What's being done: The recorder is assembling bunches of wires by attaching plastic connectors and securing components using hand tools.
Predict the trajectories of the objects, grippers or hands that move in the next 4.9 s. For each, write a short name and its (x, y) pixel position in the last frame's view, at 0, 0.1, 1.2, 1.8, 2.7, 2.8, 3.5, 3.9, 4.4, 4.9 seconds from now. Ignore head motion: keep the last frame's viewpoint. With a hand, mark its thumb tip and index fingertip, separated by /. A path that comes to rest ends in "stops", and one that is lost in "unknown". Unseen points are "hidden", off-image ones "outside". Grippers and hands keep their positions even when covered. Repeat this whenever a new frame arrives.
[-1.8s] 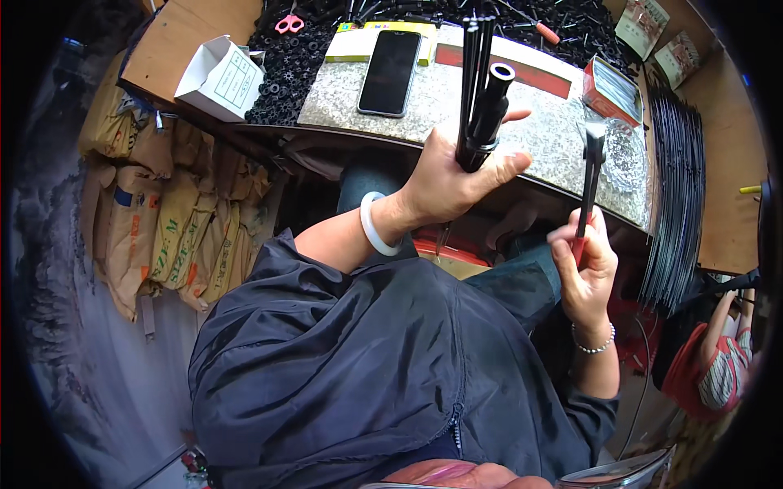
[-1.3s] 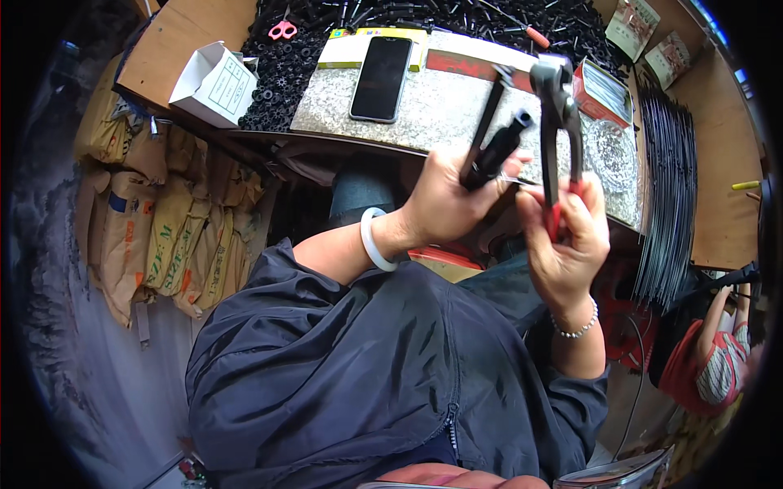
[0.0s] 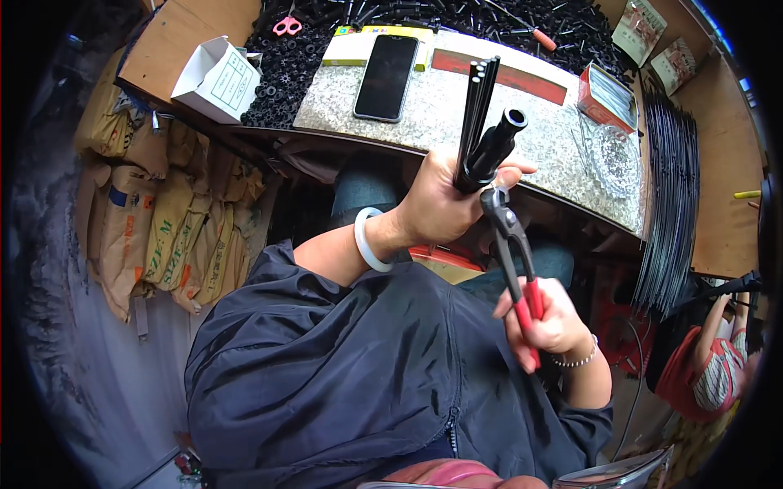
red-handled pincers: (516, 267) (516, 254) (569, 191) (619, 149) (522, 280) (497, 298) (495, 298) (568, 131) (539, 220) (536, 221)
black umbrella rib assembly with tubular runner: (480, 154) (476, 154) (455, 144) (483, 151) (493, 172) (501, 177) (497, 176) (479, 142) stops
left hand: (513, 180)/(525, 170) (511, 177)/(522, 168) (498, 158)/(510, 148) (517, 168)/(532, 160) (522, 198)/(535, 191) (525, 210)/(537, 189) (531, 210)/(541, 182) (523, 164)/(536, 152) (512, 152)/(527, 138) (505, 160)/(518, 149)
right hand: (517, 328)/(503, 292) (503, 310)/(518, 250) (557, 208)/(560, 215) (626, 171)/(632, 170) (532, 203)/(549, 196) (506, 217)/(529, 205) (499, 211)/(525, 200) (530, 167)/(549, 131) (540, 259)/(529, 219) (534, 258)/(520, 249)

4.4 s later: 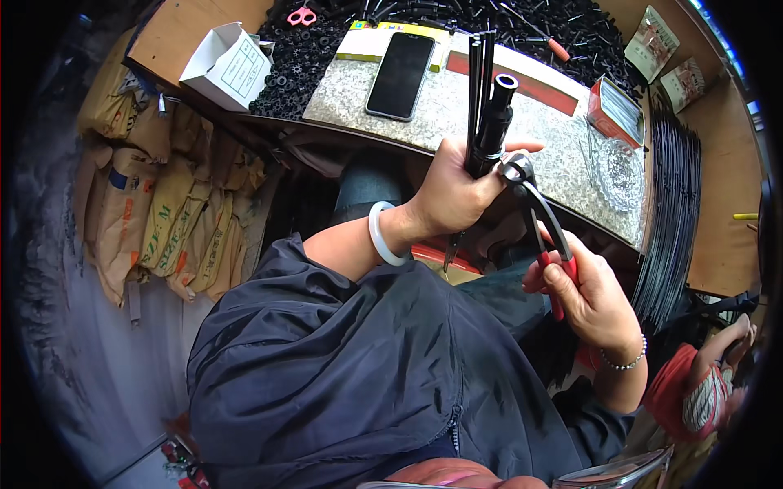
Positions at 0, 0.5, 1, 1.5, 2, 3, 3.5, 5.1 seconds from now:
red-handled pincers: (546, 229) (542, 229) (550, 227) (553, 167) (567, 180) stops
black umbrella rib assembly with tubular runner: (486, 139) (489, 143) (489, 148) (421, 127) (532, 269) (529, 237) (520, 233) (543, 245)
black plastic notched cap: hidden hidden hidden hidden hidden (291, 50) (631, 137) (611, 216)
left hand: (524, 160)/(539, 148) (516, 167)/(530, 158) (512, 164)/(531, 153) (471, 108)/(497, 91) (478, 206)/(509, 243) (286, 43)/(293, 38) (620, 121)/(640, 118) (584, 227)/(612, 206)
right hand: (545, 267)/(535, 227) (539, 265)/(525, 256) (547, 260)/(554, 256) (560, 195)/(574, 174) (608, 364)/(608, 278) (524, 231)/(527, 225) (517, 237)/(502, 218) (569, 236)/(559, 212)

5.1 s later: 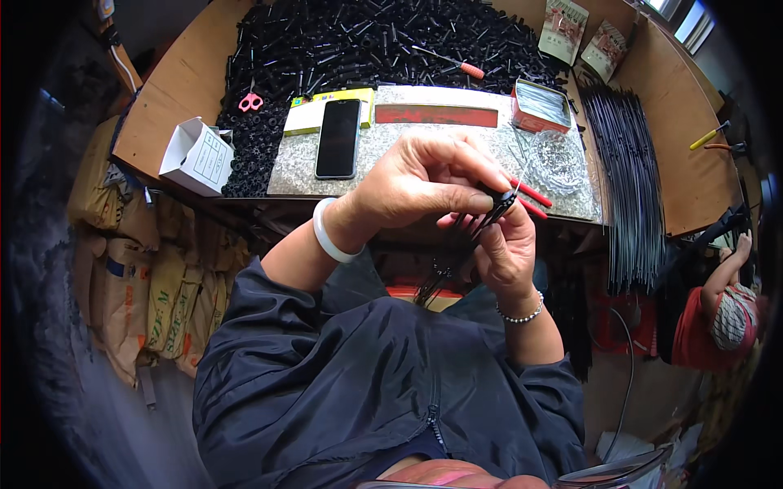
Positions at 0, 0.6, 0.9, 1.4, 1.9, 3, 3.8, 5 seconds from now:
red-handled pincers: (514, 191) (514, 191) (514, 191) (514, 191) (514, 191) (514, 191) (493, 197) (475, 248)
black umbrella rib assembly with tubular runner: (469, 244) (458, 249) (461, 241) (454, 240) (458, 202) (401, 192) (399, 166) (414, 194)
black plastic notched cap: (504, 198) (488, 205) (494, 172) (477, 179) (467, 144) (405, 173) (402, 149) (418, 180)
left hand: (483, 216)/(501, 189) (472, 215)/(495, 182) (474, 181)/(484, 105) (473, 201)/(489, 168) (480, 177)/(496, 88) (435, 162)/(445, 155) (420, 144)/(433, 140) (441, 175)/(453, 155)
right hand: (488, 229)/(476, 213) (474, 232)/(457, 218) (469, 216)/(481, 210) (470, 220)/(477, 211) (450, 210)/(433, 213) (480, 213)/(497, 211) (510, 225)/(521, 197) (481, 283)/(475, 251)

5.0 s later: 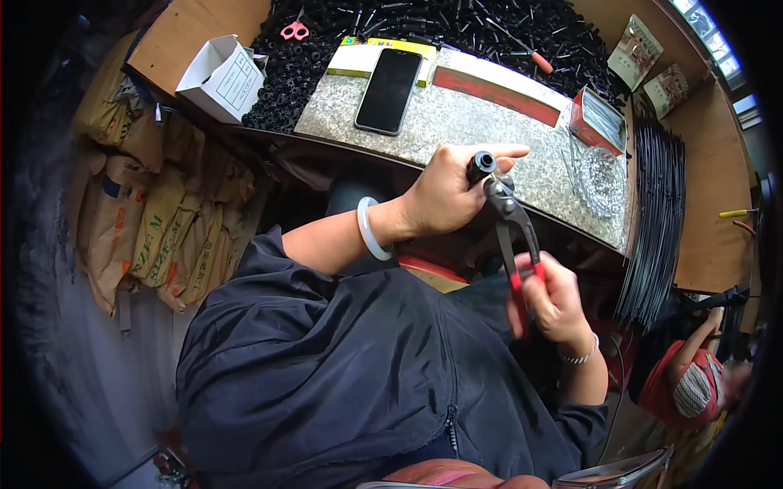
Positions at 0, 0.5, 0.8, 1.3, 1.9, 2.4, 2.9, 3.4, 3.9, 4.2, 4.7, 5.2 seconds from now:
red-handled pincers: (517, 248) (521, 228) (526, 223) (600, 170) (585, 228) (511, 285) (504, 296) (574, 153) (537, 228) (547, 225) (547, 207) (548, 186)
black umbrella rib assembly with tubular runner: (475, 175) (472, 175) (478, 177) (477, 175) (499, 205) (487, 210) (490, 213) (489, 207) (477, 169) (480, 170) (479, 148) (469, 177)
black plastic notched cap: (483, 161) (482, 163) (491, 164) (490, 163) (513, 194) (499, 200) (502, 202) (501, 194) (484, 154) (488, 154) (486, 130) (504, 113)
left hand: (512, 165)/(526, 146) (510, 166)/(523, 149) (517, 161)/(528, 148) (522, 161)/(534, 150) (538, 191)/(552, 180) (532, 198)/(544, 194) (539, 212)/(545, 194) (532, 201)/(541, 171) (519, 152)/(534, 139) (518, 149)/(531, 139) (516, 132)/(525, 134) (514, 155)/(512, 130)
right hand: (514, 286)/(516, 251) (522, 261)/(515, 224) (520, 243)/(521, 252) (606, 186)/(617, 187) (574, 188)/(585, 182) (522, 219)/(542, 210) (499, 223)/(524, 213) (508, 199)/(540, 174) (537, 264)/(527, 229) (551, 265)/(546, 252) (549, 237)/(550, 241) (551, 206)/(563, 182)

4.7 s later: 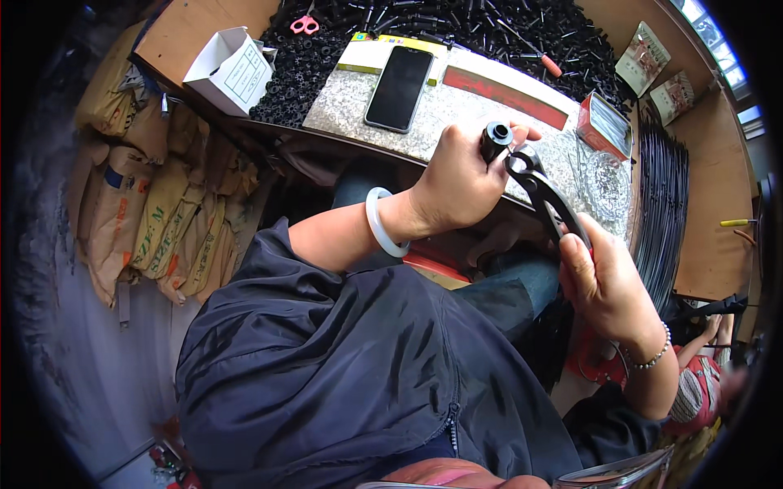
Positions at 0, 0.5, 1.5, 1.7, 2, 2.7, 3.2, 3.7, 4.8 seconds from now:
red-handled pincers: (557, 211) (554, 190) (567, 190) stops
black umbrella rib assembly with tubular runner: (489, 150) (479, 178) (304, 245) hidden hidden hidden hidden hidden hidden
black plastic notched cap: (499, 133) (517, 117) hidden hidden hidden hidden hidden hidden hidden
bunch of long black metal ribs: hidden hidden hidden hidden hidden (659, 220) (686, 225) (693, 146) (556, 125)
left hand: (529, 136)/(537, 139) (526, 158)/(524, 134) (299, 286)/(291, 275) (297, 286)/(282, 272) (314, 237)/(302, 220) (313, 214)/(306, 197) (336, 192)/(330, 172) (484, 226)/(503, 160) (563, 136)/(521, 14)
right hand: (558, 240)/(558, 244) (557, 210)/(569, 186) (555, 239)/(560, 223) (559, 234)/(565, 222) (631, 236)/(640, 236) (660, 235)/(660, 239) (683, 260)/(686, 267) (688, 216)/(690, 220) (556, 213)/(561, 152)

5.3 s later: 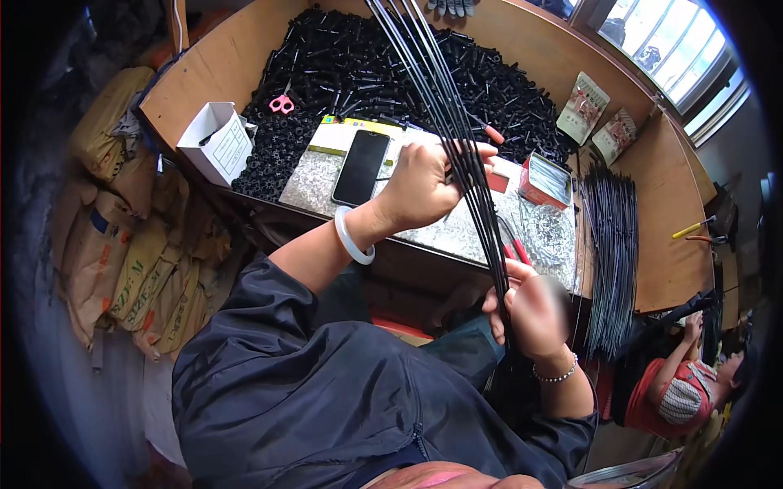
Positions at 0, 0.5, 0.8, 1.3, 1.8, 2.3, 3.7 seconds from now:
bunch of long black metal ribs: (477, 189) (482, 194) (473, 188) (455, 171) (475, 201) (474, 198) (443, 250)
single black metal rib: hidden hidden (525, 176) (578, 191) hidden hidden hidden
left hand: (483, 174)/(489, 156) (488, 206)/(498, 189) (479, 197)/(495, 181) (478, 187)/(488, 155) (491, 206)/(506, 189) (490, 209)/(509, 188) (432, 265)/(473, 265)
right hand: (504, 295)/(497, 260) (489, 242)/(495, 235) (559, 206)/(555, 205) (617, 210)/(599, 205) (502, 283)/(485, 291) (500, 307)/(472, 309) (504, 252)/(507, 251)

